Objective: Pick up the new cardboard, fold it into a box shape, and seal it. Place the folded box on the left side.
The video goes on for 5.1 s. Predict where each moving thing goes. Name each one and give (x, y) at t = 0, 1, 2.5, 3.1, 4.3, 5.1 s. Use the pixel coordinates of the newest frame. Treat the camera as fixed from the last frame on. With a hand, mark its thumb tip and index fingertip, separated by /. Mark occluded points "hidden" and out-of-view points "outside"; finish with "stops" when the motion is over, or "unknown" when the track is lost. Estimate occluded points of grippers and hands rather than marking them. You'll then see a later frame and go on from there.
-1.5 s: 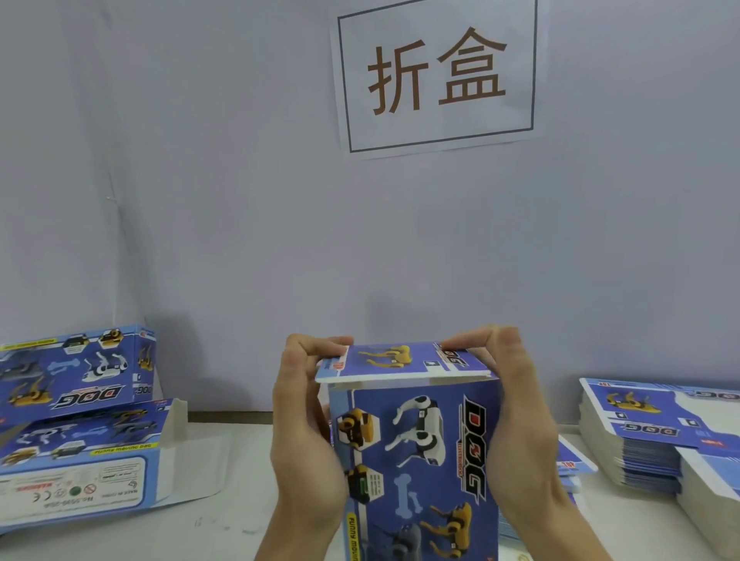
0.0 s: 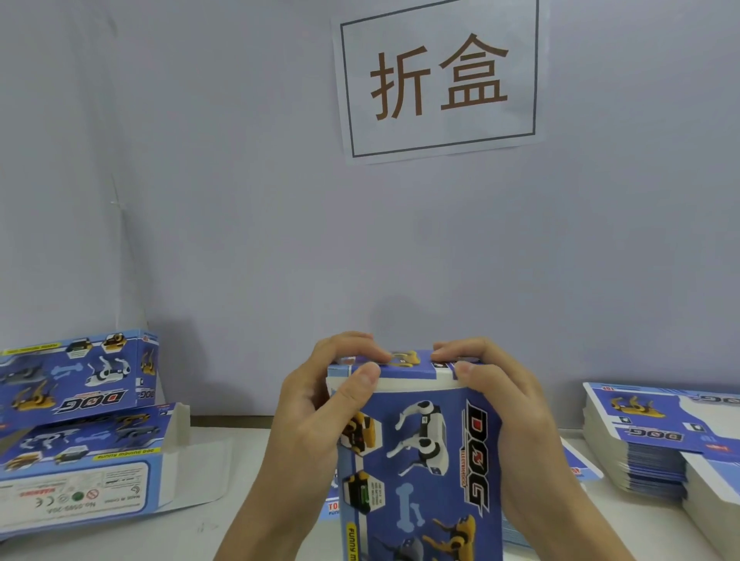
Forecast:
blue robot dog toy box: (416, 460) (349, 394) (411, 472) (416, 488) (371, 351) (72, 386)
left hand: (375, 366)/(383, 360) (242, 341)/(250, 336) (365, 377)/(373, 405) (339, 387)/(368, 403) (361, 405)/(316, 338) (399, 485)/(400, 446)
right hand: (452, 371)/(440, 372) (490, 341)/(472, 340) (459, 377)/(425, 388) (471, 385)/(437, 400) (631, 420)/(588, 388) (509, 407)/(488, 399)

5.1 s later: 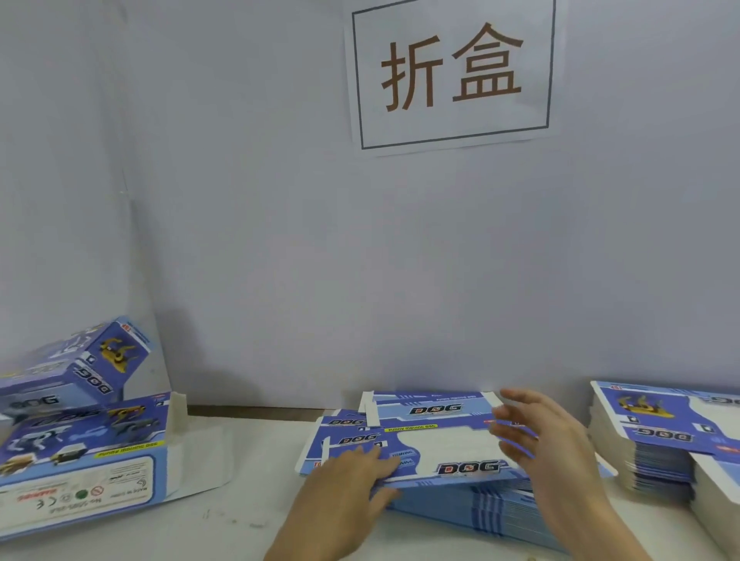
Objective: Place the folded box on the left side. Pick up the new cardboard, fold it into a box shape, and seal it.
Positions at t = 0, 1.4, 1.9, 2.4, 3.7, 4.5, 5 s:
blue robot dog toy box: (445, 445) (433, 365) (436, 383) (439, 329) (417, 434) (446, 450) (450, 442)
left hand: (403, 478)/(404, 440) (375, 376)/(357, 348) (455, 386)/(407, 353) (456, 396)/(446, 353) (401, 361)/(353, 303) (376, 353)/(380, 321) (392, 370)/(399, 338)
right hand: (516, 403)/(495, 395) (470, 371)/(473, 333) (465, 363)/(468, 321) (381, 385)/(447, 281) (418, 392)/(465, 290) (502, 342)/(468, 327) (475, 375)/(462, 334)

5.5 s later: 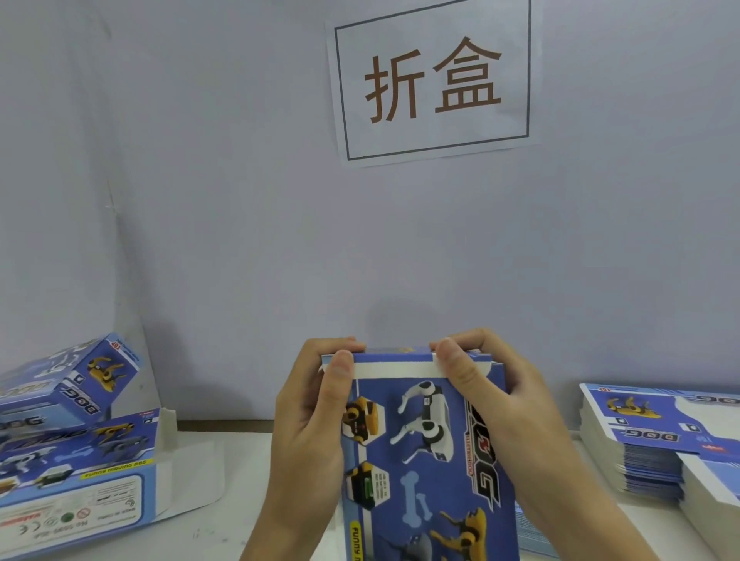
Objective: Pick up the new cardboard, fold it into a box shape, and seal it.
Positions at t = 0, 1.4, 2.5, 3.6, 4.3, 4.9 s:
blue robot dog toy box: (425, 460) (421, 464) (335, 398) (401, 464) (409, 516) (408, 520)
left hand: (351, 356)/(363, 351) (379, 398)/(376, 358) (218, 350)/(220, 361) (371, 387)/(336, 336) (362, 405)/(369, 424) (363, 416)/(365, 421)
right hand: (449, 355)/(445, 367) (464, 392)/(433, 346) (450, 353)/(438, 358) (421, 444)/(443, 348) (434, 407)/(420, 421) (454, 410)/(426, 412)

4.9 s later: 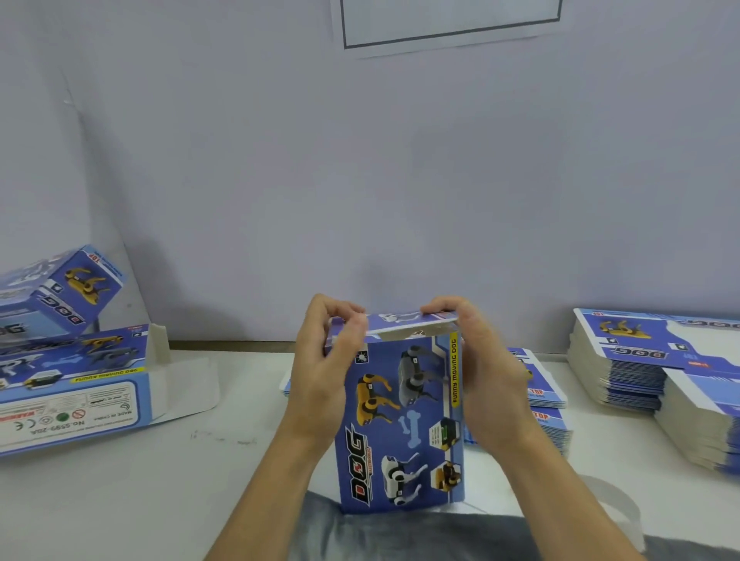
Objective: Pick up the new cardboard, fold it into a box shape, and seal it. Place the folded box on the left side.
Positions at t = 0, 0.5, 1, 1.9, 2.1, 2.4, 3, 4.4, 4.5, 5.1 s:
blue robot dog toy box: (400, 416) (402, 416) (440, 347) (111, 263) stops
blue robot dog toy box: hidden hidden hidden (414, 362) (413, 362) (415, 366) (413, 370) (458, 333) (458, 323) (475, 280)
left hand: (358, 317)/(360, 325) (364, 313)/(366, 313) (393, 377)/(380, 298) (372, 375)/(377, 358) (371, 375)/(374, 356) (373, 391)/(371, 379) (374, 404)/(371, 377) (402, 333)/(398, 320) (382, 324)/(382, 305) (418, 303)/(394, 282)
right hand: (453, 314)/(423, 318) (436, 319)/(428, 312) (612, 322)/(586, 299) (488, 340)/(469, 326) (460, 348)/(442, 340) (462, 356)/(442, 350) (465, 357)/(443, 350) (484, 346)/(471, 331) (495, 340)/(479, 318) (504, 302)/(518, 265)

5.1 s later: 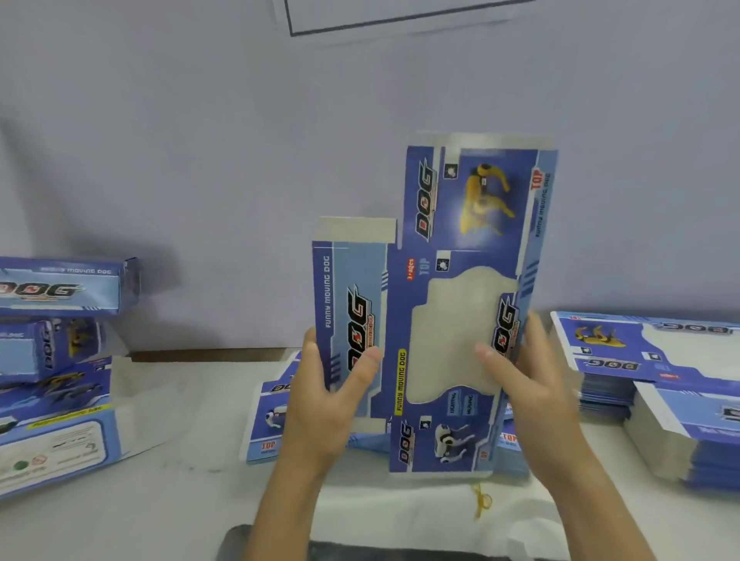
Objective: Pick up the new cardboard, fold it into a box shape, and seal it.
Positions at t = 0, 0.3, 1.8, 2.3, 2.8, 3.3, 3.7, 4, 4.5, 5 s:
blue robot dog toy box: (437, 318) (425, 336) hidden hidden (474, 297) (395, 346) (396, 372) (385, 378) (414, 397) (412, 392)
left hand: (375, 347)/(353, 317) (424, 383)/(379, 320) unknown
right hand: (467, 343)/(482, 301) (456, 356)/(450, 308) unknown

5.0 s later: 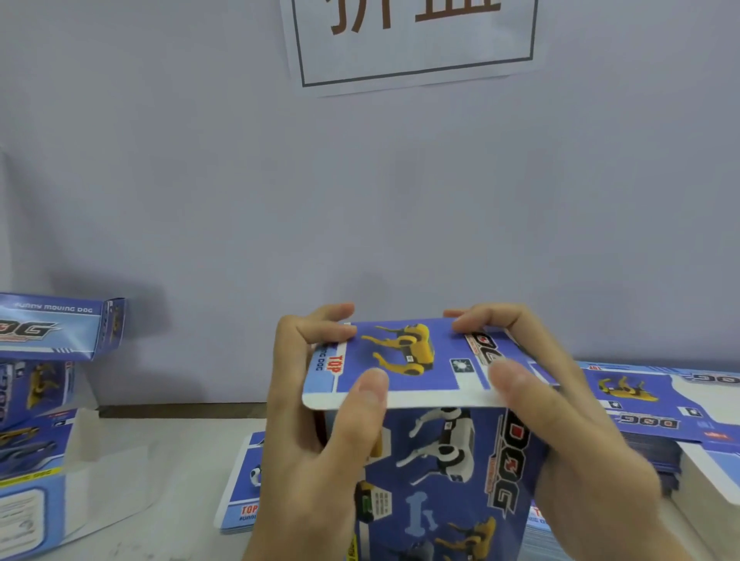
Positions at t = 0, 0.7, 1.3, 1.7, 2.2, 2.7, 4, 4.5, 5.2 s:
blue robot dog toy box: (439, 445) (436, 440) (444, 442) (430, 441) (367, 392) (456, 313) (406, 501) (402, 496) (433, 417)
left hand: (374, 384)/(367, 344) (391, 357)/(381, 331) (413, 395)/(430, 389) (398, 395)/(403, 377) (251, 314)/(261, 298) (397, 365)/(359, 339) (349, 393)/(350, 354) (363, 400)/(359, 383) (366, 469)/(361, 374)
right hand: (452, 366)/(445, 357) (495, 336)/(450, 329) (499, 384)/(511, 401) (491, 377)/(453, 373) (461, 336)/(483, 295) (474, 333)/(474, 319) (447, 391)/(427, 363) (435, 392)/(432, 377) (633, 414)/(608, 377)

